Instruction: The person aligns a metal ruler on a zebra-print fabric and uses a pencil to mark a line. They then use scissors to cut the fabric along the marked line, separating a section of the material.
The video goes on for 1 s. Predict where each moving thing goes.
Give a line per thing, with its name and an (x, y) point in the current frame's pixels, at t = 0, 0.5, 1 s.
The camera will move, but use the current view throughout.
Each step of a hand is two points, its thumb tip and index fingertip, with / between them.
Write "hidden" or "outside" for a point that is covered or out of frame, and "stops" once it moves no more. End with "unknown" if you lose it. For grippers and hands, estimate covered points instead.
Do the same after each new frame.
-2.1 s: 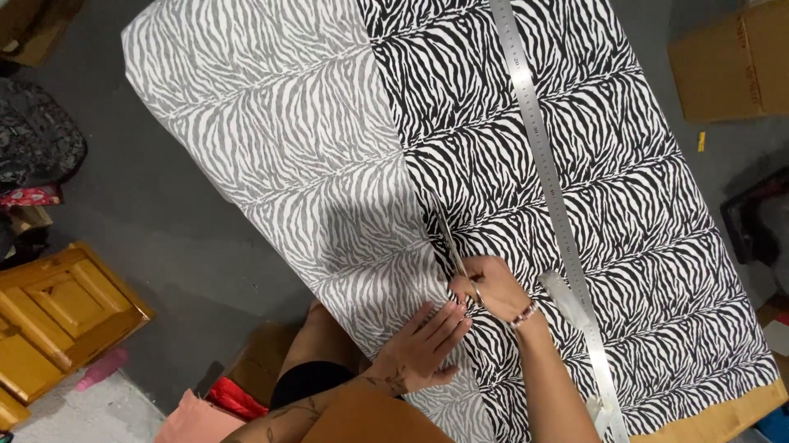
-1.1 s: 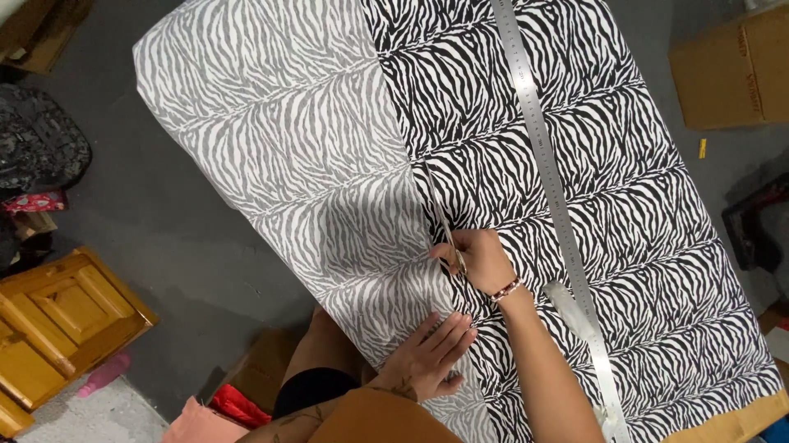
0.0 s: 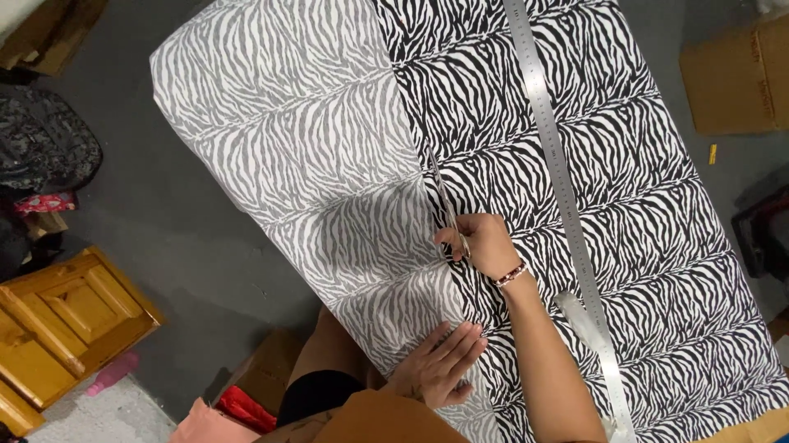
metal scissors: (452, 219) (449, 200) (439, 187)
right hand: (438, 228)/(449, 245) (449, 202)/(453, 234) (445, 198)/(440, 222)

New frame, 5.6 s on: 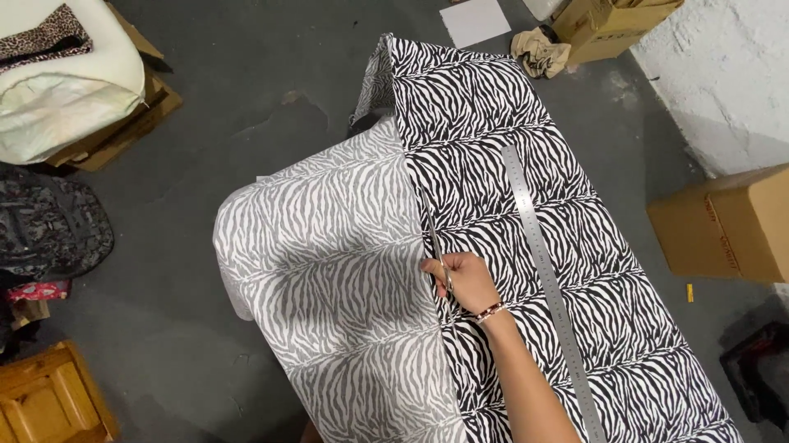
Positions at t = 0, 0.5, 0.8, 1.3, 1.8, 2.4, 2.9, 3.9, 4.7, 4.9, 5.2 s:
metal scissors: (438, 251) (439, 259) (490, 348) outside (485, 391) (403, 266) (404, 239) stops
narrow zebra-print fabric strip: hidden hidden hidden (472, 427) (205, 269) (333, 220) (349, 202) (357, 205) stops
pale zebra-print fabric piece: (355, 330) (355, 330) (355, 330) (355, 330) (359, 336) (336, 326) (340, 305) (345, 310) stops
right hand: (417, 263)/(439, 291) (422, 277)/(443, 301) (471, 357)/(487, 389) outside (468, 417)/(494, 439) (392, 281)/(388, 312) (399, 246)/(384, 277) (394, 244)/(388, 283) (397, 242)/(382, 281) (395, 242)/(386, 279) (386, 247)/(386, 285)

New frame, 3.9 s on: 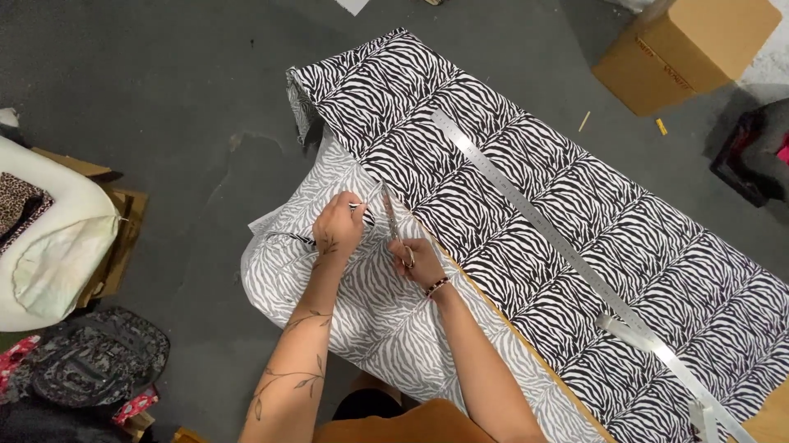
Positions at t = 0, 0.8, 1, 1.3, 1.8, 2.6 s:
metal scissors: (394, 230) (392, 229) (392, 228) (394, 230) (490, 268) hidden
narrow zebra-print fabric strip: (345, 221) (345, 222) (345, 222) (346, 220) (468, 282) outside
pale zebra-print fabric piece: (380, 299) (381, 299) (380, 298) (381, 297) (393, 329) (393, 329)
left hand: (364, 202)/(356, 205) (362, 204)/(357, 204) (362, 203)/(356, 204) (361, 204)/(356, 204) (474, 297)/(472, 295) (707, 409)/(703, 413)
right hand: (388, 237)/(399, 267) (389, 235)/(394, 268) (387, 235)/(396, 265) (383, 243)/(398, 270) (496, 284)/(497, 275) outside

